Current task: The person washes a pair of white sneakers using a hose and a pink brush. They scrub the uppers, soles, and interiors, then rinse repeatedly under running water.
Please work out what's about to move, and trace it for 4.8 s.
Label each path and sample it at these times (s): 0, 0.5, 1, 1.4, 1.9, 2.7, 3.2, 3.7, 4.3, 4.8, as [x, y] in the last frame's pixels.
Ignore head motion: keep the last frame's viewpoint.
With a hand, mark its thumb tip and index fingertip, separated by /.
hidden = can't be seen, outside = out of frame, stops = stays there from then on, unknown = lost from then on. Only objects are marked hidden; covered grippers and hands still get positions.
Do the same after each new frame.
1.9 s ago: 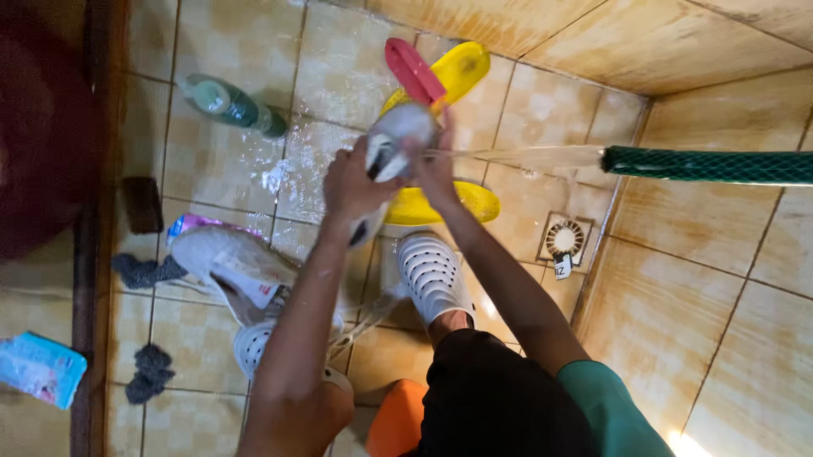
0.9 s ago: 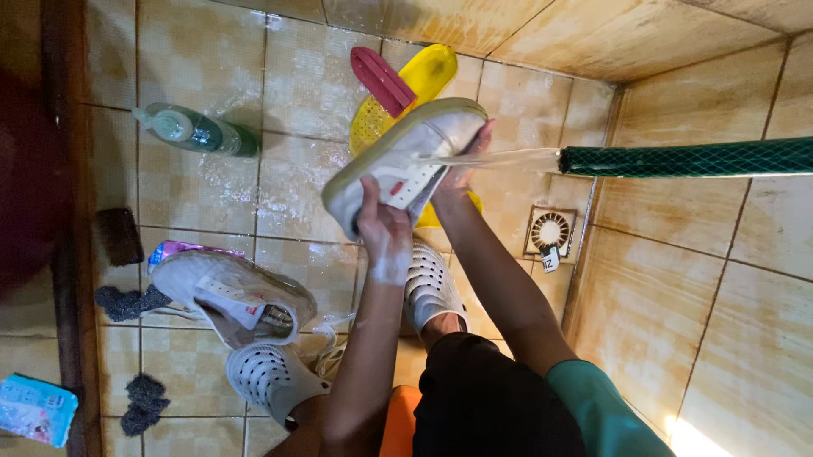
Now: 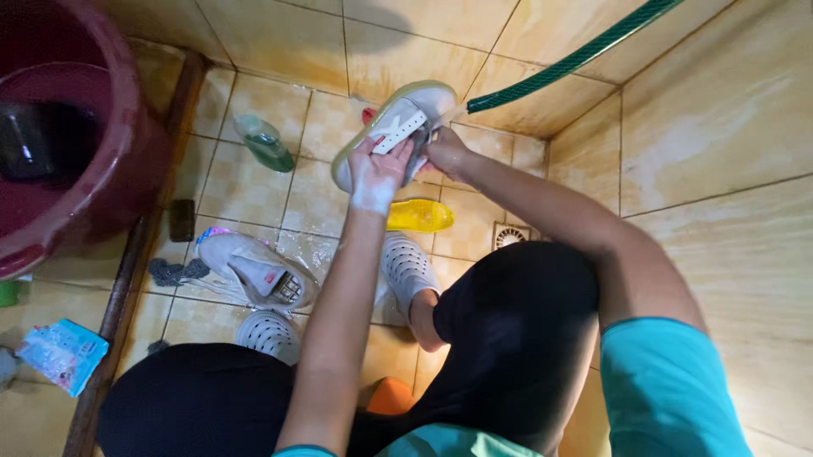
white sneaker with gum sole: [394, 133] [421, 134] [433, 116] [416, 117] [424, 96] [422, 74] [407, 100] [417, 101] [400, 120] [398, 107]
left hand: [369, 133]/[390, 122] [378, 158]/[356, 149] [393, 131]/[356, 126] [409, 141]/[381, 102] [436, 126]/[407, 73] [394, 49]/[406, 55] [427, 115]/[402, 83] [392, 124]/[367, 94] [393, 170]/[374, 121] [392, 155]/[374, 115]
right hand: [412, 144]/[410, 135] [450, 121]/[438, 114] [461, 130]/[467, 114] [446, 116]/[433, 118] [439, 79]/[423, 86] [433, 65]/[424, 89] [439, 65]/[424, 81] [448, 92]/[430, 81] [451, 95]/[414, 78] [409, 93]/[415, 80]

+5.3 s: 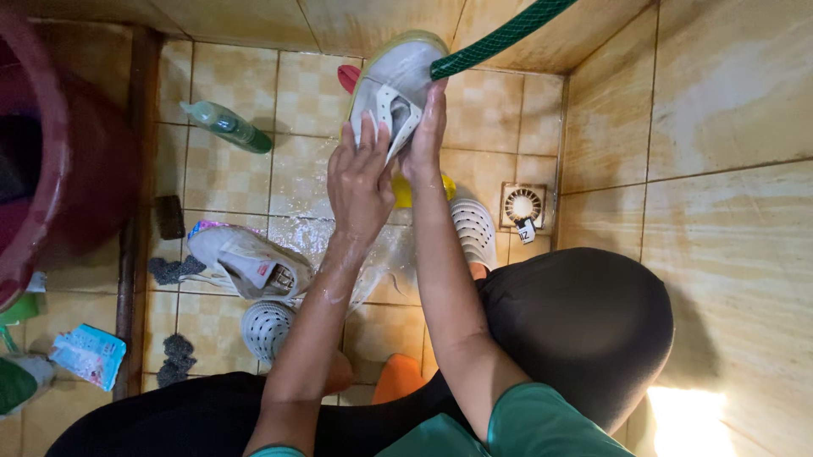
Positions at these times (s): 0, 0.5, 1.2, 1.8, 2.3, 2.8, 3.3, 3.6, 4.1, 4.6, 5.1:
white sneaker with gum sole: [394, 99] [408, 107] [406, 103] [400, 120] [400, 121] [407, 110] [393, 85] [405, 72] [384, 76] [383, 90] [369, 110]
left hand: [387, 163]/[383, 122] [394, 144]/[391, 146] [382, 139]/[386, 142] [382, 130]/[397, 135] [360, 127]/[372, 122] [359, 116]/[391, 104] [352, 108]/[370, 91] [386, 117]/[400, 94] [400, 121]/[389, 77] [397, 115]/[399, 88] [402, 121]/[409, 121]
right hand: [443, 85]/[420, 70] [481, 97]/[460, 84] [451, 95]/[440, 93] [422, 122]/[430, 116] [457, 100]/[450, 98] [465, 103]/[451, 91] [372, 106]/[424, 77] [416, 56]/[452, 45] [420, 90]/[399, 76] [437, 107]/[409, 88] [421, 88]/[433, 72]

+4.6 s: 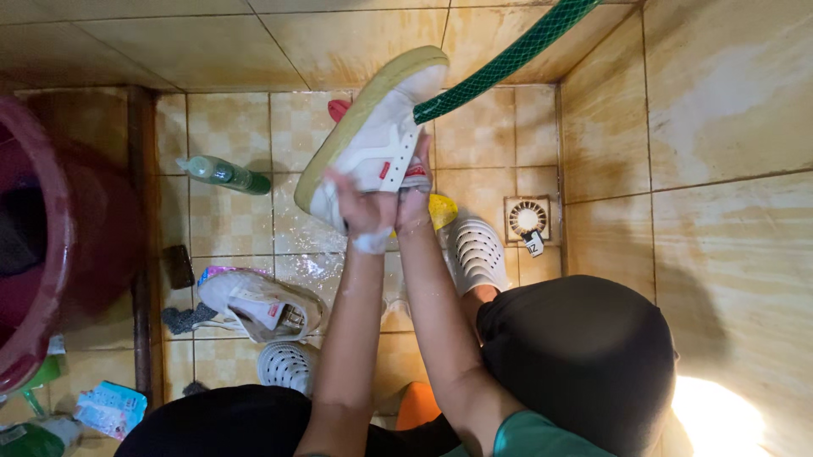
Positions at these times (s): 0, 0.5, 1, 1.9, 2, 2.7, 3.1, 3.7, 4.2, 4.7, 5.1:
white sneaker with gum sole: [368, 140] [357, 161] [345, 151] [335, 145] [332, 146] [372, 125] [381, 128] [387, 125] [376, 122] [375, 133] [379, 130]
left hand: [385, 168]/[384, 138] [392, 168]/[400, 165] [318, 163]/[345, 137] [309, 137]/[349, 119] [311, 131]/[357, 115] [356, 120]/[377, 108] [368, 132]/[386, 119] [390, 134]/[387, 121] [377, 143]/[369, 122] [328, 149]/[361, 116] [379, 134]/[378, 109]
right hand: [427, 146]/[396, 131] [407, 134]/[418, 112] [382, 133]/[378, 118] [358, 164]/[379, 118] [359, 191]/[376, 128] [460, 129]/[438, 116] [454, 131]/[435, 116] [428, 138]/[413, 123] [430, 135]/[397, 122] [420, 143]/[393, 132] [425, 147]/[402, 136]

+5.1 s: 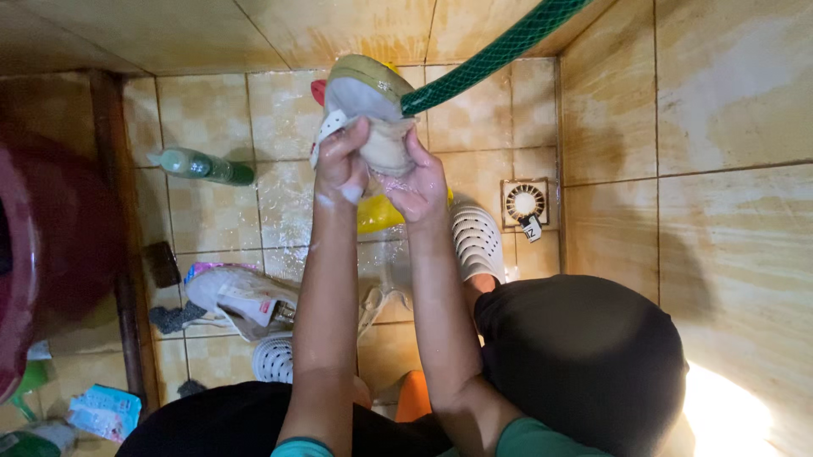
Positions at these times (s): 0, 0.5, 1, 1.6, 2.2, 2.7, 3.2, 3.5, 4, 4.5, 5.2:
white sneaker with gum sole: [366, 117] [352, 132] [344, 87] [329, 117] [360, 112] [377, 141] [342, 194] [351, 182] [348, 227] [353, 211] [321, 192]
left hand: [365, 123]/[363, 94] [383, 124]/[383, 113] [400, 173]/[395, 151] [378, 186]/[369, 169] [397, 120]/[382, 78] [381, 143]/[360, 113] [326, 177]/[325, 165] [327, 163]/[328, 159] [322, 208]/[324, 194] [304, 216]/[283, 189] [334, 230]/[332, 218]
right hand: [416, 134]/[390, 122] [440, 140]/[418, 127] [400, 144]/[376, 142] [402, 157]/[379, 153] [411, 158]/[393, 157] [427, 169]/[409, 181] [369, 143]/[361, 135] [399, 154]/[384, 146] [376, 161]/[368, 150] [408, 143]/[397, 142] [414, 188]/[405, 193]

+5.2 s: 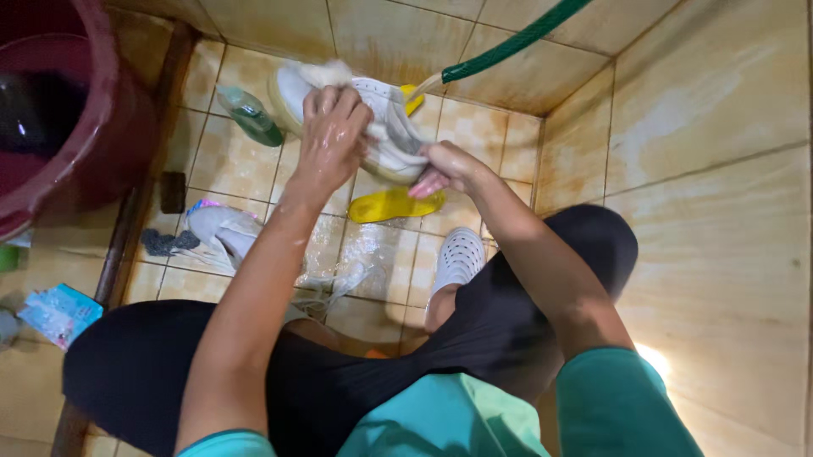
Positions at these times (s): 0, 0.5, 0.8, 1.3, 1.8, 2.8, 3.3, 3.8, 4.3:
white sneaker with gum sole: [353, 122] [375, 115] [387, 117] [407, 76] [395, 68] [377, 87] [407, 118] [398, 86] [408, 121]
left hand: [362, 138]/[369, 118] [359, 128]/[371, 122] [374, 134]/[377, 94] [377, 96]/[379, 88] [394, 96]/[398, 94] [390, 105]/[372, 92] [386, 113]/[390, 109] [418, 128]/[358, 92] [395, 148]/[371, 134]
right hand: [419, 151]/[409, 162] [408, 107]/[400, 111] [422, 102]/[408, 126] [434, 92]/[423, 94] [439, 87]/[427, 80] [410, 99]/[409, 86] [411, 91]/[406, 95] [431, 82]/[411, 91] [442, 82]/[409, 88]

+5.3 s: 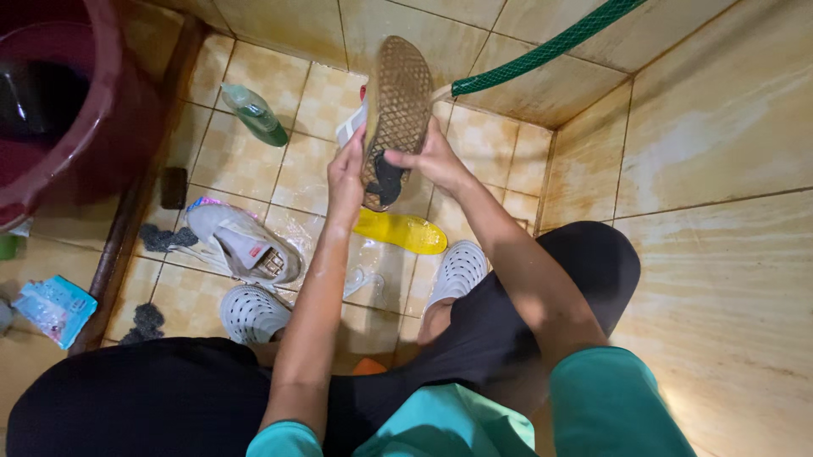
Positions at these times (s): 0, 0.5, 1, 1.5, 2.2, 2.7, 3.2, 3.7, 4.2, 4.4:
white sneaker with gum sole: [391, 122] [382, 110] [366, 99] [378, 102] [391, 105] [413, 116] [431, 105] [415, 106] [380, 130] [372, 147]
white sneaker with gum sole: [243, 242] [243, 242] [243, 242] [243, 242] [243, 242] [243, 242] [243, 242] [243, 242] [209, 250] [212, 245]
left hand: [354, 138]/[366, 122] [358, 144]/[365, 122] [355, 146]/[356, 124] [391, 159]/[361, 134] [414, 169]/[385, 126] [409, 148]/[414, 131] [443, 123]/[424, 97] [426, 146]/[410, 103] [252, 247]/[231, 260] [275, 244]/[263, 251]
right hand: [387, 148]/[408, 102] [373, 146]/[404, 94] [375, 142]/[396, 91] [426, 91]/[388, 94] [427, 95]/[397, 101] [435, 102]/[411, 108] [456, 110]/[420, 115] [445, 111]/[422, 108] [404, 118]/[380, 124] [396, 137]/[385, 144]

